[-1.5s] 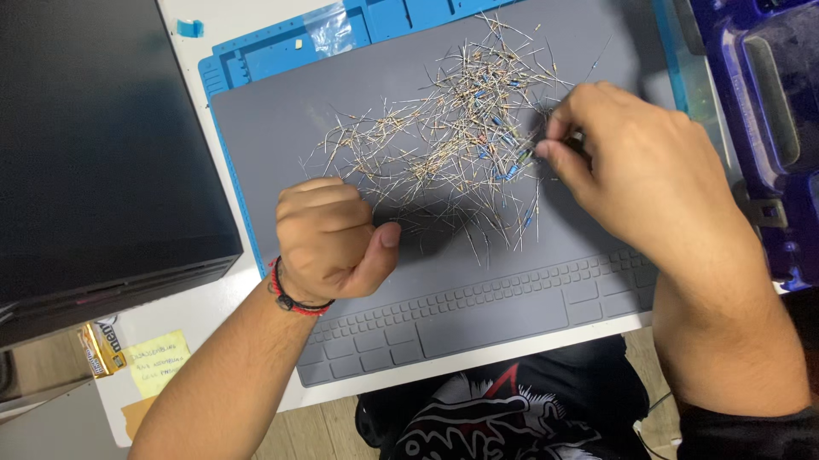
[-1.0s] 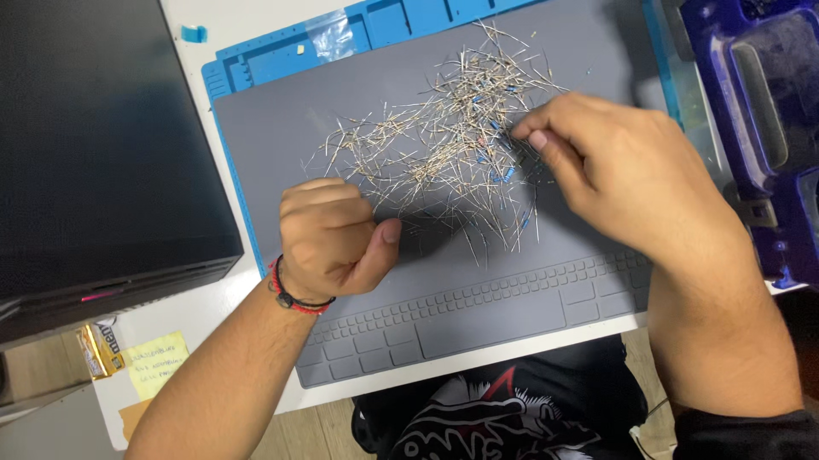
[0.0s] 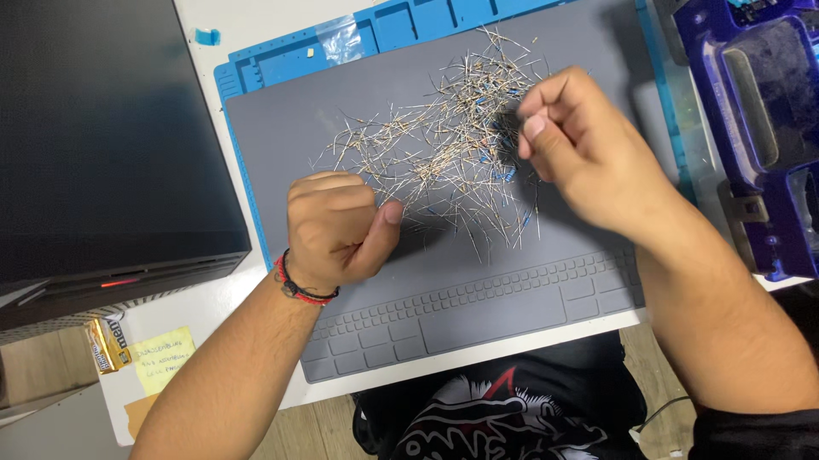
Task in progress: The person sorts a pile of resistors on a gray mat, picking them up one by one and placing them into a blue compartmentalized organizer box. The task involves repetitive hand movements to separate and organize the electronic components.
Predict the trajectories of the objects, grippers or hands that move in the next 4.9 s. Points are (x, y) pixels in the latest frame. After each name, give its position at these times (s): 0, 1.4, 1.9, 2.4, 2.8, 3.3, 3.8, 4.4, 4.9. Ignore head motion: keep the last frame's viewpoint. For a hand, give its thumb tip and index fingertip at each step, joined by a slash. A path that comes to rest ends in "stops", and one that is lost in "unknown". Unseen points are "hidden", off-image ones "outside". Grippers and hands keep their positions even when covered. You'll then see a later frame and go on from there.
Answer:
small white component with leads: hidden (576, 138) (576, 138) (576, 138) hidden hidden hidden (557, 154) (540, 159)

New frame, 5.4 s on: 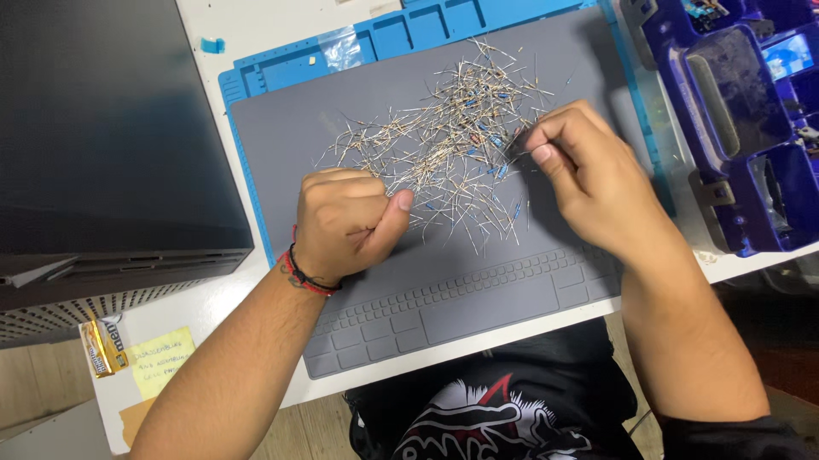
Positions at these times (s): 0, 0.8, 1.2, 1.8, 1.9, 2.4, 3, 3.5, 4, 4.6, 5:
small white component with leads: (526, 149) (581, 161) outside outside outside hidden hidden hidden hidden hidden hidden
left hand: (404, 195)/(356, 239) (403, 195)/(358, 238) (403, 199)/(357, 242) (403, 197)/(358, 240) (405, 197)/(360, 240) (410, 190)/(362, 234) (411, 187)/(365, 225) (411, 165)/(414, 163) (393, 155)/(399, 151) (420, 171)/(418, 170) (413, 171)/(413, 171)
right hand: (540, 153)/(533, 154) (589, 173)/(610, 156) outside (788, 277)/(782, 294) (662, 290)/(651, 268) (411, 193)/(415, 107) (419, 152)/(414, 150) (411, 172)/(416, 141) (426, 145)/(431, 147) (418, 163)/(426, 153) (420, 164)/(431, 163)

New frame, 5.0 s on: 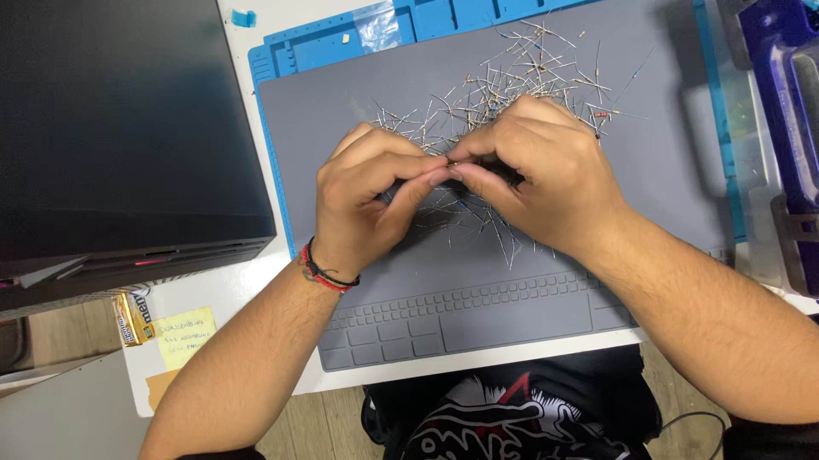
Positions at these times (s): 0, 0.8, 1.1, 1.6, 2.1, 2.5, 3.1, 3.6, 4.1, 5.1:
right hand: (450, 166)/(464, 166) (457, 176)/(462, 179) (460, 174)/(464, 175) (460, 172)/(468, 173) (460, 163)/(474, 167) (465, 162)/(477, 164) (466, 159)/(473, 168) (479, 159)/(486, 144) (459, 169)/(470, 168) (467, 166)/(479, 163)

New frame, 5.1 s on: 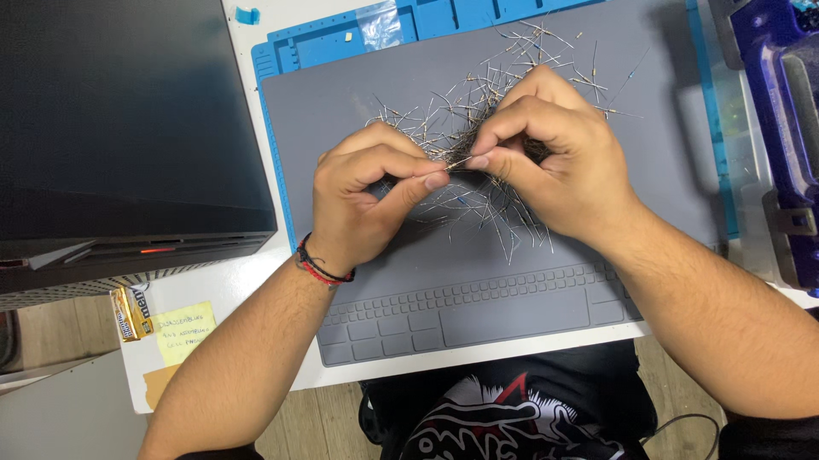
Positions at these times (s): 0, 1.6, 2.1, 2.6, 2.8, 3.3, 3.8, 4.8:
resistor with wire leads: (458, 162) hidden outside outside outside outside hidden hidden
left hand: (444, 181)/(439, 179) (392, 147)/(384, 154) (396, 144)/(386, 151) (398, 143)/(388, 148) (398, 142)/(388, 148) (400, 143)/(390, 149) (404, 144)/(395, 148) (429, 161)/(438, 162)
right hand: (468, 161)/(479, 158) outside/(806, 194) outside outside outside outside outside (482, 140)/(493, 137)

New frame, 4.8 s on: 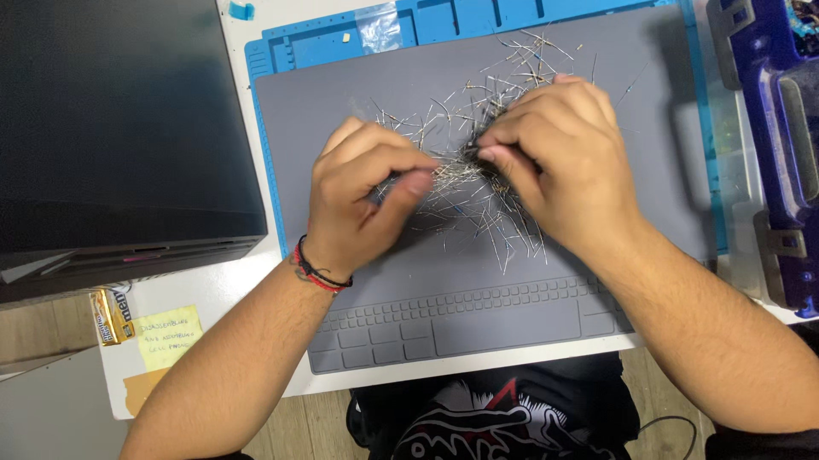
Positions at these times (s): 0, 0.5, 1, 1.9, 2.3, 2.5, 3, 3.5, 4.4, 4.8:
resistor with wire leads: hidden (466, 162) (459, 169) (455, 168) (458, 168) (456, 172) (458, 179) (461, 180) (465, 186) (464, 187)
left hand: (427, 174)/(435, 175) (469, 207)/(456, 154) (448, 183)/(450, 181) (440, 179)/(445, 176) (446, 183)/(449, 179) (441, 183)/(446, 181) (445, 184)/(442, 189) (449, 187)/(446, 189) (432, 182)/(454, 195) (445, 189)/(450, 193)
right hand: (480, 152)/(491, 150) (483, 153)/(489, 151) (476, 164)/(479, 154) (463, 176)/(469, 165) (467, 173)/(470, 169) (472, 170)/(472, 172) (471, 175)/(472, 180) (469, 180)/(473, 179) (470, 191)/(476, 189) (467, 193)/(473, 191)

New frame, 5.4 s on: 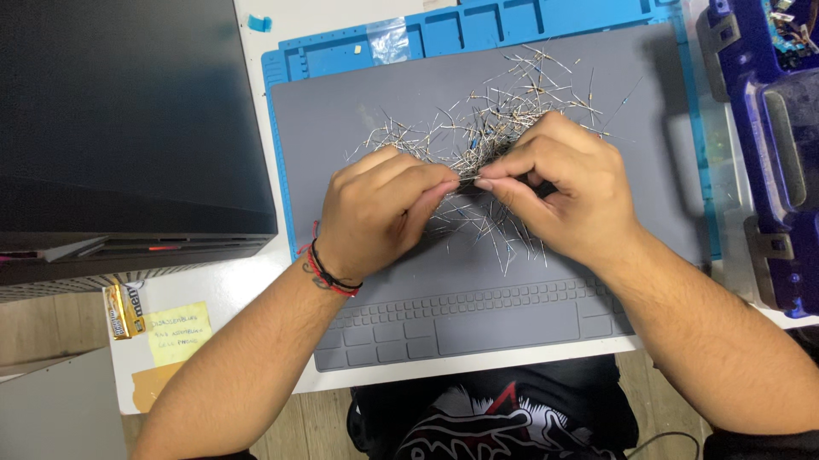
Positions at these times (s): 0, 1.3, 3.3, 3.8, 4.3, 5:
right hand: (480, 184)/(488, 177) (483, 179)/(489, 174) outside (473, 201)/(486, 152) (470, 181)/(478, 183) (489, 176)/(497, 180)

